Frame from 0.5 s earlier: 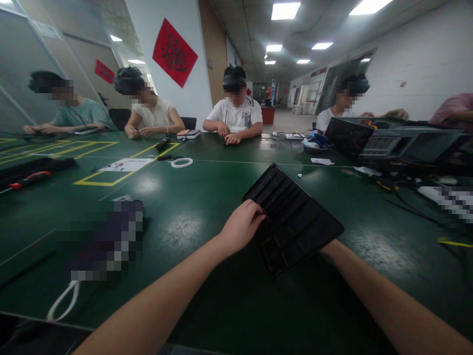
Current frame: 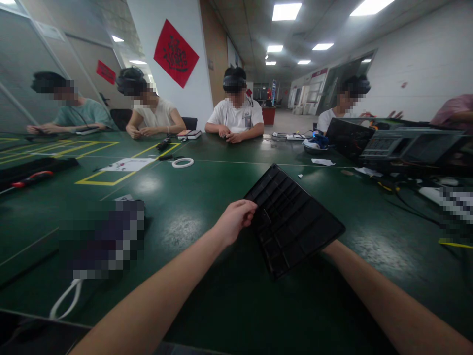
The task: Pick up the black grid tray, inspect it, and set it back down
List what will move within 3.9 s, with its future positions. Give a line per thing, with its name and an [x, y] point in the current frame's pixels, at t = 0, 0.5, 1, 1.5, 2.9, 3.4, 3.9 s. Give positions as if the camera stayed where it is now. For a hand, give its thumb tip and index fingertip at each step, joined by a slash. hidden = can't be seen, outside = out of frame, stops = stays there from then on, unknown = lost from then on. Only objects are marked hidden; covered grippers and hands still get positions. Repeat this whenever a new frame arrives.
black grid tray: [291, 218] [286, 215] [203, 177] [192, 181] [193, 181] [193, 181] [201, 180]
small black device: hidden hidden [359, 202] [353, 202] [353, 202] [353, 202] [343, 201]
left hand: [258, 208]/[256, 209] [269, 216]/[259, 212] [209, 182]/[197, 186] [200, 178]/[184, 176] [249, 203]/[245, 210] [194, 168]/[190, 171] [207, 184]/[195, 183]

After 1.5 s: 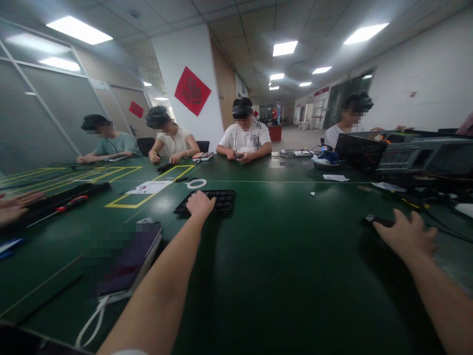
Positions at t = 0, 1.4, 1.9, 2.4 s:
small black device: [378, 223] [378, 223] [378, 223] [364, 220]
left hand: [214, 199]/[199, 197] [262, 224]/[259, 232] [208, 189]/[205, 193] [220, 204]/[210, 204]
right hand: [373, 213]/[392, 211] [372, 217]/[385, 215] [372, 218]/[383, 217] [362, 222]/[365, 215]

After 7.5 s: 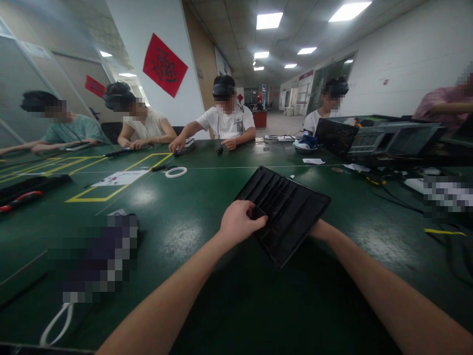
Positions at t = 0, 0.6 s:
black grid tray: [281, 213] [186, 199]
left hand: [263, 217]/[254, 217] [195, 199]/[179, 205]

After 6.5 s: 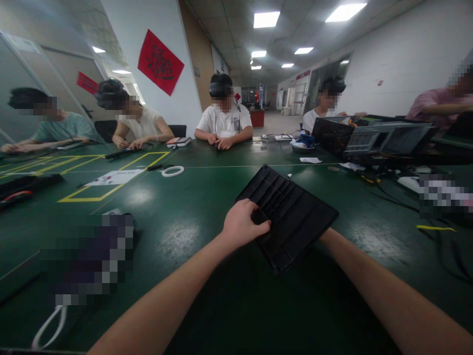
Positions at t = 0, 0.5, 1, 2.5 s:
black grid tray: [285, 215] [204, 177] [172, 188] [173, 188]
small black device: hidden [346, 186] [353, 196] [351, 198]
left hand: [268, 222]/[259, 216] [206, 183]/[198, 191] [183, 186]/[172, 188] [198, 207]/[194, 210]

